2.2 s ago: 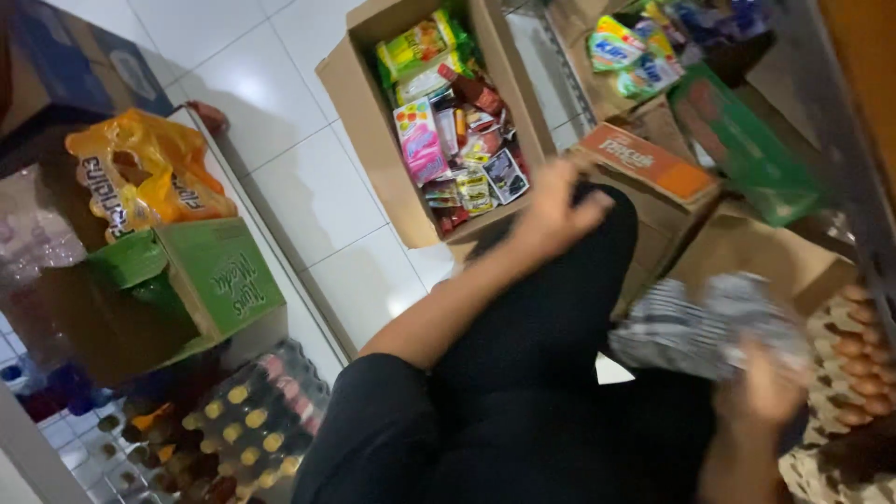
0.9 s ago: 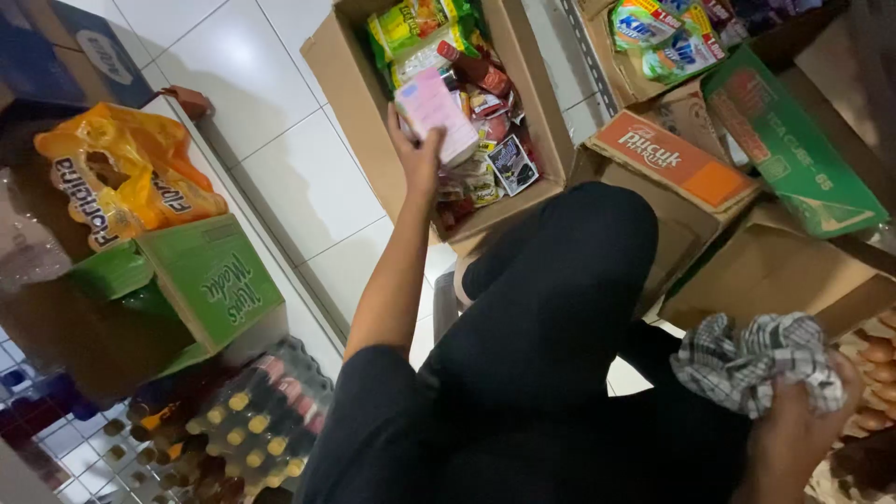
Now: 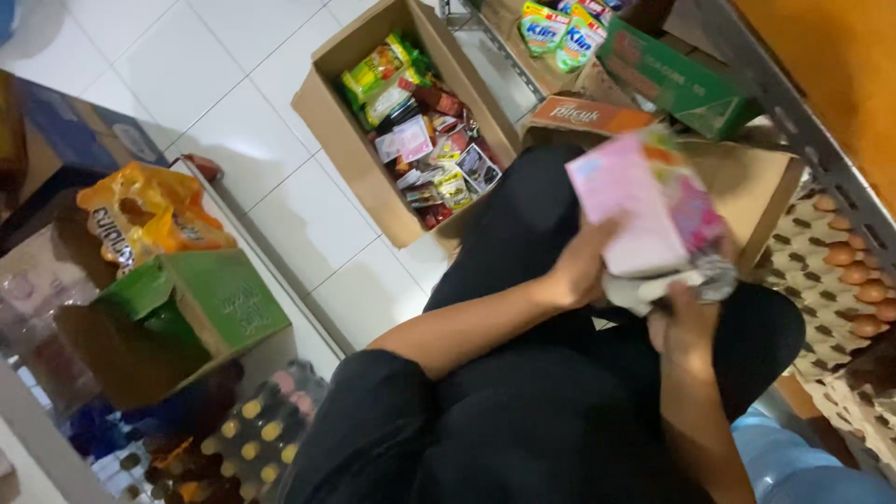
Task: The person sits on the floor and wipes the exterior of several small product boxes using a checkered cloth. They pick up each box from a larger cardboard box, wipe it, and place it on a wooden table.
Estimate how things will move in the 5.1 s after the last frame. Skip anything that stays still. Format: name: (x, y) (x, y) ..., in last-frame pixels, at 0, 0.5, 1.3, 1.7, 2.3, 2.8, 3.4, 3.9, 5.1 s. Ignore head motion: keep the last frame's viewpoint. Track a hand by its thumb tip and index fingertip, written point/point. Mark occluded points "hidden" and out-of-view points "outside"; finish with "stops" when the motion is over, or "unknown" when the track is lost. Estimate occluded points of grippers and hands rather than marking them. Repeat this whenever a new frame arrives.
checkered cloth: (679, 284) (766, 286) (692, 253) (730, 261) (730, 257) (729, 257) (715, 261) (735, 291) (705, 290)
pink Nutrijell box: (644, 203) (655, 339) (600, 218) (607, 199) (657, 251) (656, 268) outside outside outside
left hand: (606, 215)/(627, 199) (596, 339)/(643, 229) (597, 256)/(575, 196) (572, 238)/(574, 193) (600, 231)/(612, 200) (617, 289)/(642, 217) (851, 109)/outside (726, 37)/(721, 18) (419, 182)/(408, 180)
right hand: (674, 279)/(719, 226) (734, 311)/(774, 256) (668, 273)/(728, 242) (701, 295)/(746, 263) (674, 272)/(731, 242) (688, 288)/(718, 255) (729, 268)/(736, 255) (776, 303)/(765, 284) (765, 280)/(738, 255)

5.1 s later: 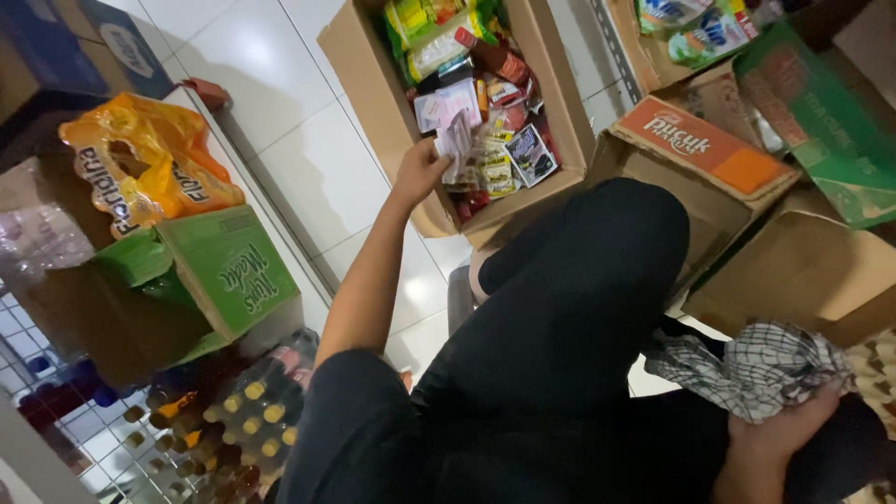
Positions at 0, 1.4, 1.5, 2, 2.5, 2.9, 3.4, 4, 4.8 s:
checkered cloth: (756, 367) (818, 470) (729, 475) (655, 405) (750, 377) (762, 403) (597, 477) (729, 400) (862, 446)
bunch of pink Nutrijell sachets: (455, 144) (721, 395) (683, 347) (593, 414) (637, 368) (594, 355) (621, 358) (643, 367) (645, 355)
left hand: (451, 162)/(439, 157) (676, 358)/(705, 321) (654, 338)/(697, 339) (625, 375)/(671, 353) (643, 352)/(666, 341) (585, 328)/(622, 323) (627, 368)/(641, 347) (630, 347)/(650, 330) (638, 329)/(674, 326)
right hand: (835, 383)/(809, 338) (743, 443)/(792, 435) (696, 464)/(758, 455) (619, 423)/(704, 400) (681, 398)/(716, 371) (697, 409)/(733, 385) (638, 475)/(635, 481) (693, 407)/(718, 371) (741, 448)/(783, 442)

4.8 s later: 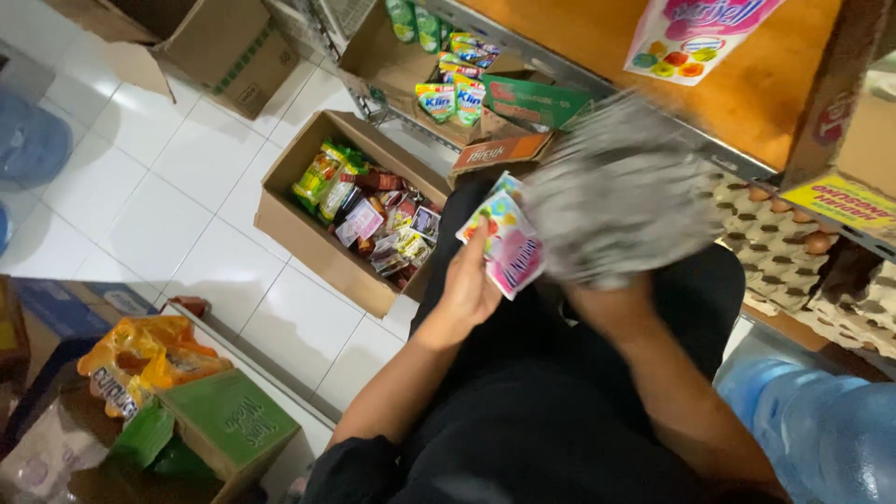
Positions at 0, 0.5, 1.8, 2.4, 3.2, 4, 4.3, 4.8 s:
checkered cloth: (619, 193) (579, 273) (593, 280) (517, 308) (521, 320) (569, 116) (571, 124) (580, 127)
pink Nutrijell box: (693, 34) (693, 34) (693, 34) (693, 34) (693, 34) (668, 19) (649, 41) (644, 43)
bunch of pink Nutrijell sachets: (504, 241) (498, 222) (675, 149) (600, 253) (597, 250) outside outside outside
left hand: (480, 222)/(510, 214) (443, 210)/(478, 188) (585, 248)/(586, 204) (540, 251)/(566, 248) (565, 254)/(573, 256) outside outside outside
right hand: (575, 246)/(594, 226) (588, 243)/(617, 208) (701, 183)/(675, 156) (645, 251)/(650, 241) (626, 284)/(634, 243) outside outside outside

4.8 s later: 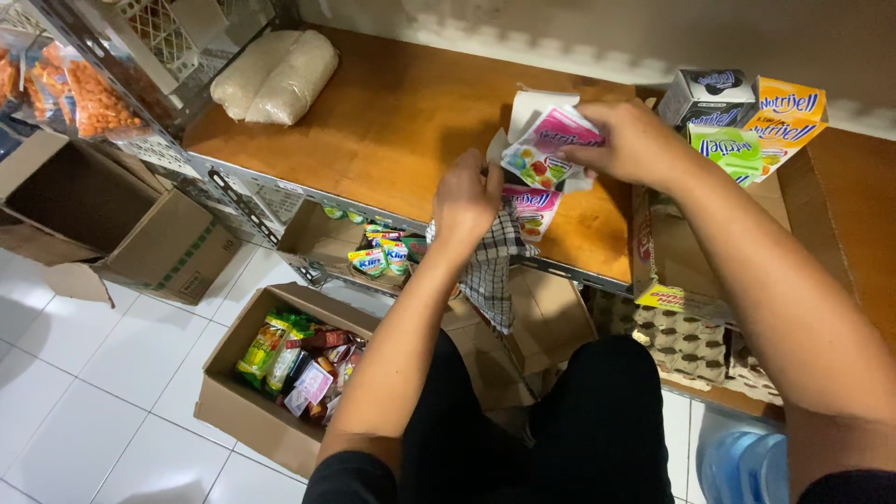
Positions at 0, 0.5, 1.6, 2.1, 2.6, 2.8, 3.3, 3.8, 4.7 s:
checkered cloth: (490, 266) (487, 262) (485, 336) (563, 361) (556, 365) (554, 366) (374, 339) (468, 342) (406, 379)
bunch of pink Nutrijell sachets: (552, 147) (532, 155) hidden hidden hidden hidden hidden hidden hidden
pink Nutrijell sachet: (312, 384) (312, 384) (312, 384) (312, 384) (312, 384) (294, 370) (362, 349) (414, 372) (426, 397)
left hand: (495, 162)/(482, 171) (494, 163)/(483, 170) (445, 289)/(451, 282) (364, 363)/(363, 355) (328, 383)/(320, 379) (311, 383)/(304, 375) (330, 367)/(337, 351) (372, 373)/(382, 367) (409, 381)/(432, 363)
right hand: (562, 156)/(568, 135) (545, 169)/(545, 135) (505, 340)/(522, 280) (566, 313)/(558, 294) unknown

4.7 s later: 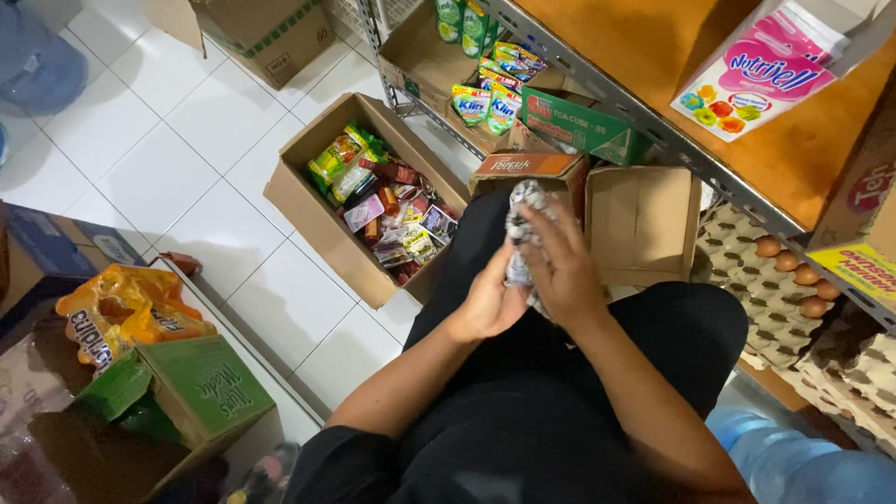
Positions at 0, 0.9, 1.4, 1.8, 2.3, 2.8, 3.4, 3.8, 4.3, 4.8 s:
checkered cloth: (526, 238) (575, 314) (607, 302) (582, 281) (721, 226) (774, 164) (782, 166) (621, 170) (591, 254) (608, 275)
pink Nutrijell box: (756, 73) (756, 73) (756, 73) (756, 73) (756, 73) (718, 59) (734, 52) (764, 73) stops
pink Nutrijell sachet: (518, 266) (578, 246) (554, 223) outside outside (739, 9) hidden hidden hidden hidden
pink Nutrijell sachet: (364, 213) (364, 213) (364, 213) (364, 213) (364, 213) (364, 213) (364, 213) (364, 213) (364, 213) (366, 237)
left hand: (510, 245)/(538, 235) (550, 242)/(539, 197) (538, 217)/(545, 225) outside outside outside outside (595, 208)/(606, 189) (428, 241)/(432, 234) (391, 252)/(384, 240)
right hand: (521, 252)/(521, 213) (596, 269)/(593, 259) (611, 264)/(612, 256) (598, 248)/(591, 246) (751, 202)/(777, 177) (811, 69)/(849, 18) (815, 73)/(847, 32) (618, 173)/(654, 144) (615, 247)/(622, 231) (626, 277)/(643, 244)

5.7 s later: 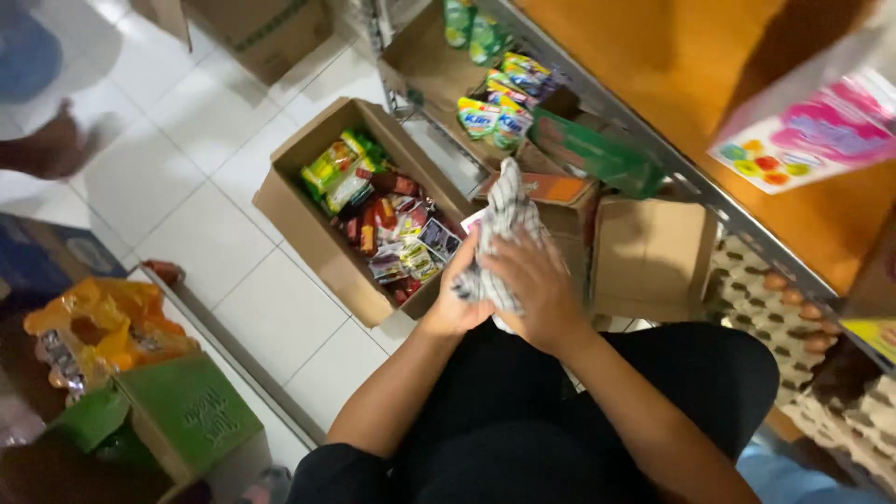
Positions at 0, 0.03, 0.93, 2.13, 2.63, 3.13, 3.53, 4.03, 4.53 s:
checkered cloth: (507, 238) (516, 241) (627, 349) (808, 313) (816, 288) (693, 283) (478, 266) (480, 264) (445, 237)
pink Nutrijell sachet: (476, 227) (487, 227) (659, 285) (849, 40) hidden hidden hidden hidden hidden
left hand: (473, 263)/(493, 228) (483, 260)/(501, 224) (606, 247)/(617, 248) (797, 9)/outside (768, 43)/(796, 6) (395, 193)/(395, 186) (386, 256)/(387, 246) (388, 245)/(385, 245) (447, 239)/(448, 237)
right hand: (491, 301)/(483, 253) (502, 311)/(493, 265) (622, 313)/(623, 296) (806, 312)/(818, 287) (825, 280)/(840, 260) (737, 286)/(754, 269) (484, 268)/(490, 239) (493, 273)/(496, 238) (465, 262)/(446, 227)

